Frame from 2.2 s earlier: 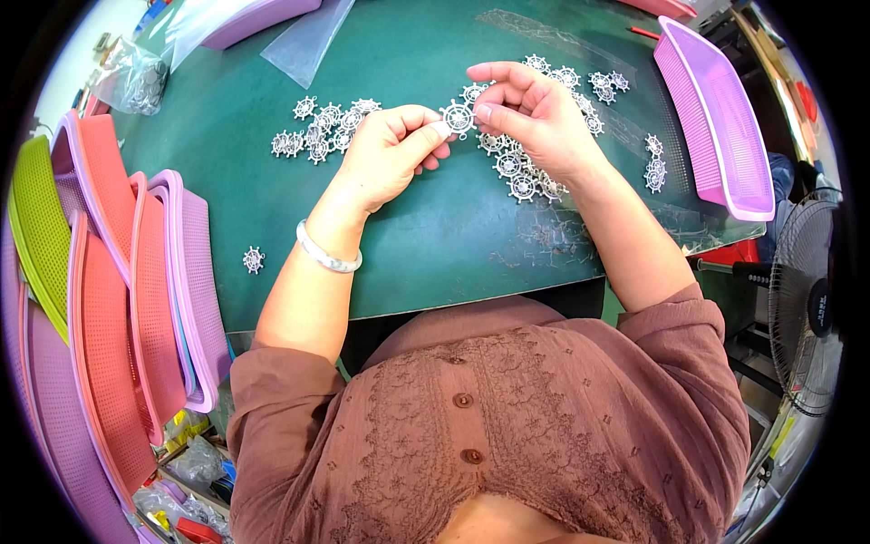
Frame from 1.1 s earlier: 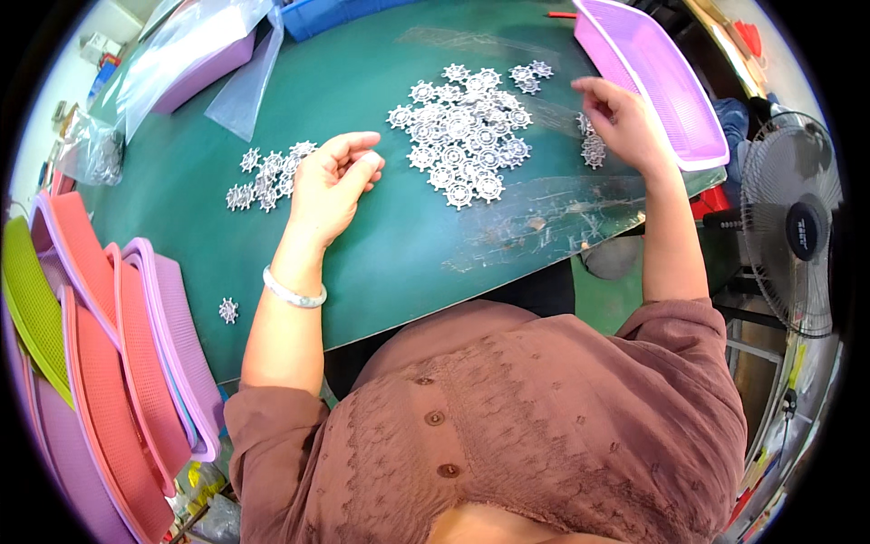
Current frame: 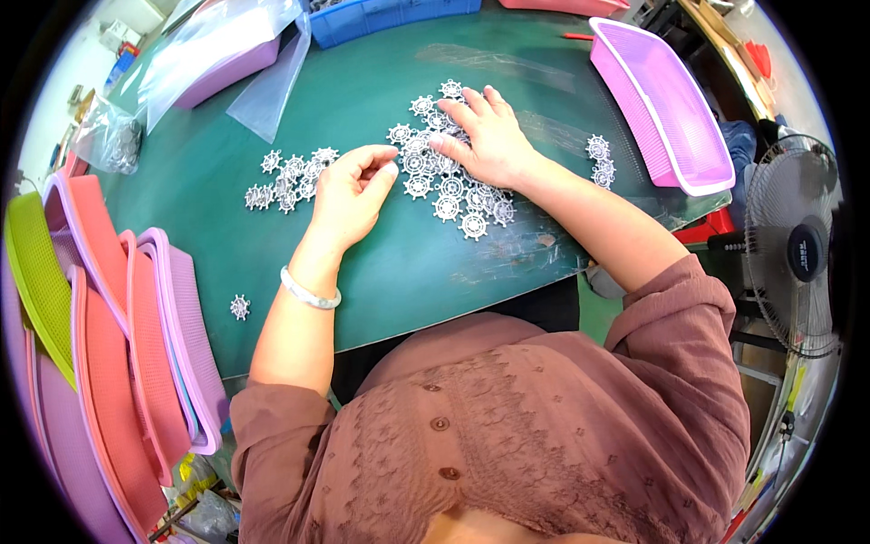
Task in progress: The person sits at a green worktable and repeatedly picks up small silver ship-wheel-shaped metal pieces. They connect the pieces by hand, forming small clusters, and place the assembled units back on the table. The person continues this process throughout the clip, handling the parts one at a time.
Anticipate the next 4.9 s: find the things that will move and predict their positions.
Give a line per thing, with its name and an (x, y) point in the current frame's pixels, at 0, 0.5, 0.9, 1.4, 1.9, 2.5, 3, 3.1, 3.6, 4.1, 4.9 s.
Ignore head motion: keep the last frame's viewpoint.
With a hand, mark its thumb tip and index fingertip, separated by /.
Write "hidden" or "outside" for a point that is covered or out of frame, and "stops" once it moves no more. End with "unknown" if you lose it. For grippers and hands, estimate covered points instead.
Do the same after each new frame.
silver ship-wheel charm: hidden hidden (393, 136) (404, 147) (396, 171) (398, 227) (401, 225) (401, 198) (387, 172) (396, 157) (398, 152)
pile of silver ship-wheel charms: (449, 163) (434, 180) (434, 189) stops
left hand: (391, 167)/(394, 153) (366, 159)/(374, 148) (372, 157)/(377, 147) (385, 154)/(395, 160) (384, 152)/(391, 161) (390, 187)/(386, 174) (393, 243)/(391, 229) (396, 216)/(391, 210) (362, 158)/(380, 167) (367, 146)/(379, 157) (381, 155)/(386, 166)
right hand: (432, 145)/(445, 100) (406, 132)/(368, 112) (404, 133)/(368, 108) (416, 130)/(402, 105) (410, 157)/(392, 131) (408, 165)/(390, 142) (407, 165)/(391, 151) (408, 164)/(390, 151) (411, 158)/(388, 130) (416, 143)/(399, 112) (417, 139)/(403, 110)

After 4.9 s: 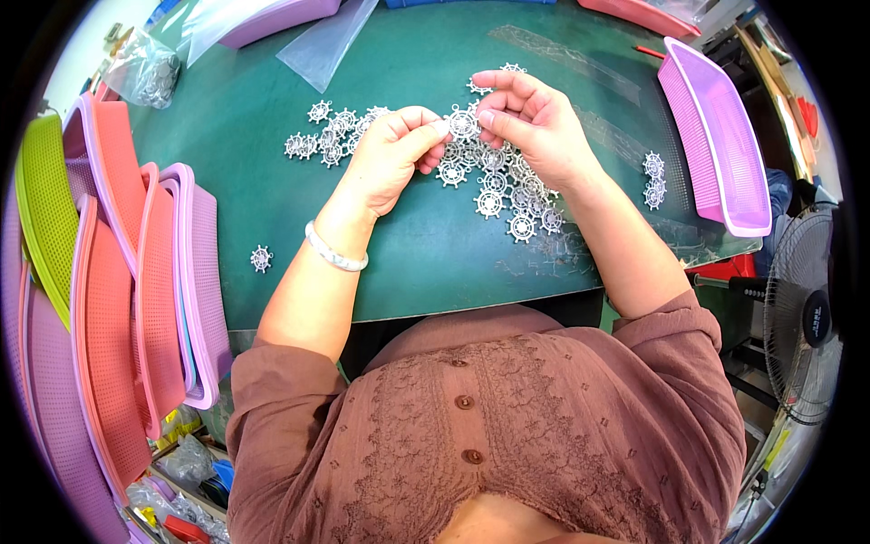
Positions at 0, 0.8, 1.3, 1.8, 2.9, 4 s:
left hand: (444, 125)/(446, 137) (452, 133)/(447, 131) (452, 133)/(447, 131) (450, 132)/(448, 128) (460, 140)/(460, 122) (444, 166)/(430, 137)
right hand: (485, 116)/(474, 84) (485, 115)/(484, 68) (487, 115)/(484, 69) unknown

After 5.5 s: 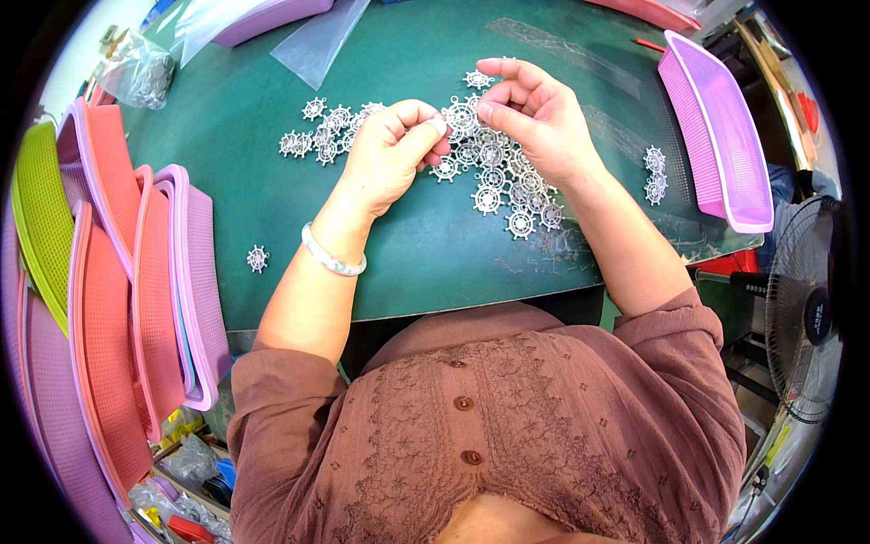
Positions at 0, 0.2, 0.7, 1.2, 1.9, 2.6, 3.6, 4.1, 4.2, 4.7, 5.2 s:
left hand: (442, 121)/(449, 132) (441, 121)/(449, 133) (441, 123)/(444, 129) (440, 126)/(442, 125) (440, 124)/(441, 121) (436, 117)/(441, 110) (441, 127)/(431, 101) (432, 117)/(441, 107) (434, 113)/(447, 103) (435, 115)/(444, 95) (441, 118)/(444, 124)
right hand: (483, 109)/(479, 71) (483, 109)/(477, 72) (481, 111)/(479, 65) (482, 110)/(484, 58) (480, 114)/(477, 63) (479, 117)/(475, 65) (476, 128)/(461, 87) (480, 114)/(466, 79) (477, 106)/(468, 78) (484, 109)/(478, 69) (489, 101)/(479, 69)

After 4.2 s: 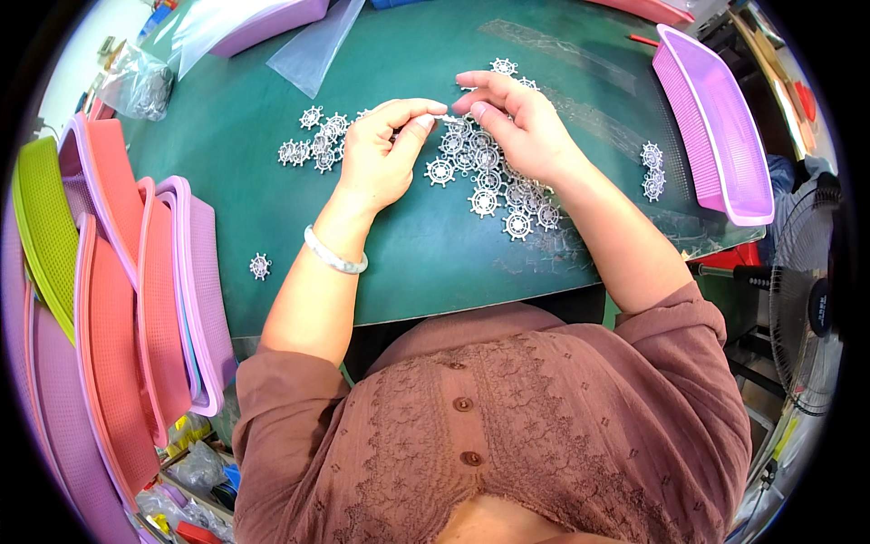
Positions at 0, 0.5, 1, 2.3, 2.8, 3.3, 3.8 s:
left hand: (428, 118)/(440, 107) (429, 120)/(437, 100) (435, 123)/(438, 128) stops
right hand: (470, 109)/(461, 82) (476, 112)/(469, 72) (481, 104)/(471, 72) (477, 113)/(476, 54) (478, 113)/(481, 49) stops

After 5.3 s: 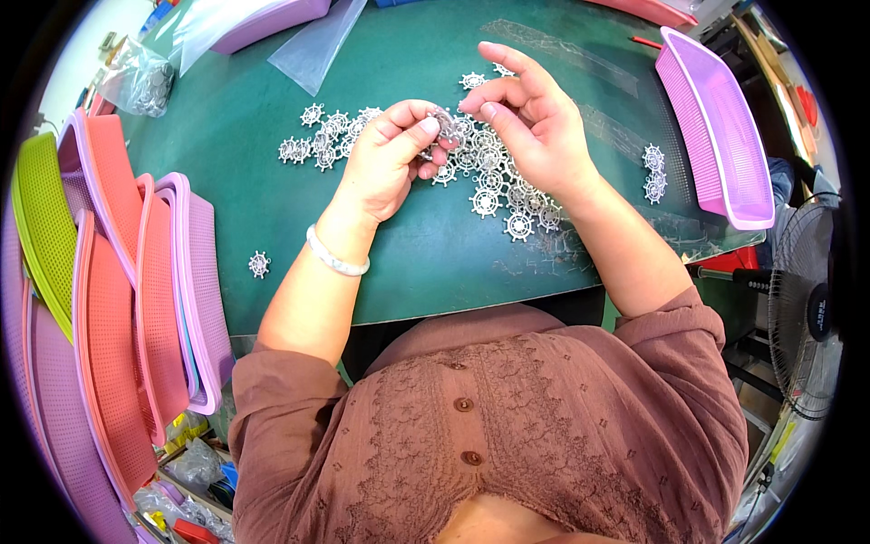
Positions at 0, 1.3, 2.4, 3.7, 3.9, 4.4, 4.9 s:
left hand: (432, 118)/(442, 119) (448, 135)/(451, 130) (437, 124)/(443, 129) (439, 125)/(441, 112) (439, 125)/(441, 112) (438, 127)/(436, 98) (437, 124)/(437, 107)
right hand: (488, 109)/(483, 50) (473, 124)/(465, 72) (475, 113)/(470, 71) (478, 117)/(473, 62) (478, 118)/(474, 59) (477, 116)/(473, 64) (480, 112)/(480, 53)

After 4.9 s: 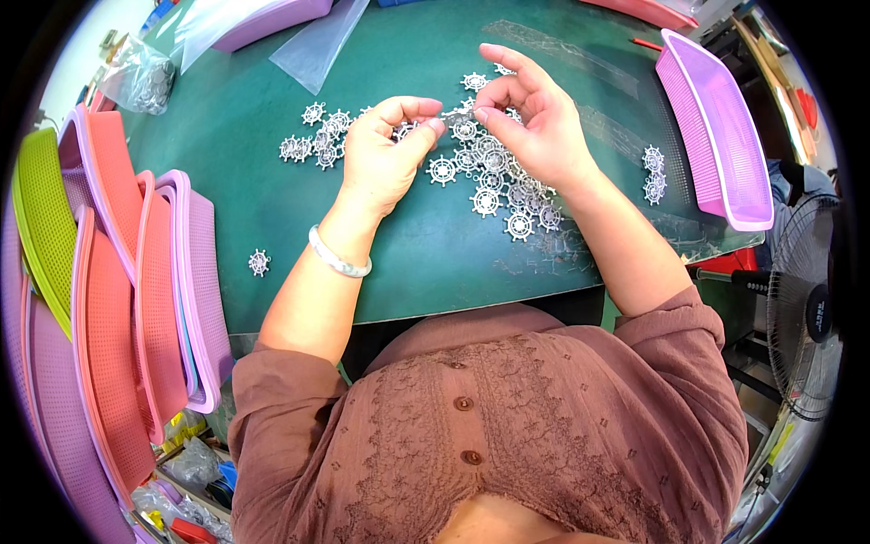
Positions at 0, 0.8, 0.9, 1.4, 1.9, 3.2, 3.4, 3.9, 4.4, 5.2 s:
silver ship-wheel charm: (457, 113) (452, 120) (449, 123) (402, 125) (398, 136) hidden hidden hidden hidden hidden
silver ship-wheel charm: (442, 170) (442, 170) (442, 170) (442, 170) (437, 168) (454, 112) (455, 116) (459, 122) (454, 115) (458, 115)
left hand: (438, 124)/(438, 107) (446, 133)/(445, 109) (445, 134)/(445, 113) (390, 113)/(404, 103) (401, 114)/(404, 101) (431, 120)/(437, 116) (442, 131)/(442, 127) (451, 142)/(447, 136) (450, 135)/(444, 128) (447, 130)/(447, 133)
right hand: (481, 112)/(482, 53) (476, 122)/(478, 55) (476, 124)/(475, 55) (471, 138)/(455, 76) (459, 169)/(425, 106) (475, 120)/(479, 60) (477, 115)/(484, 57) stops

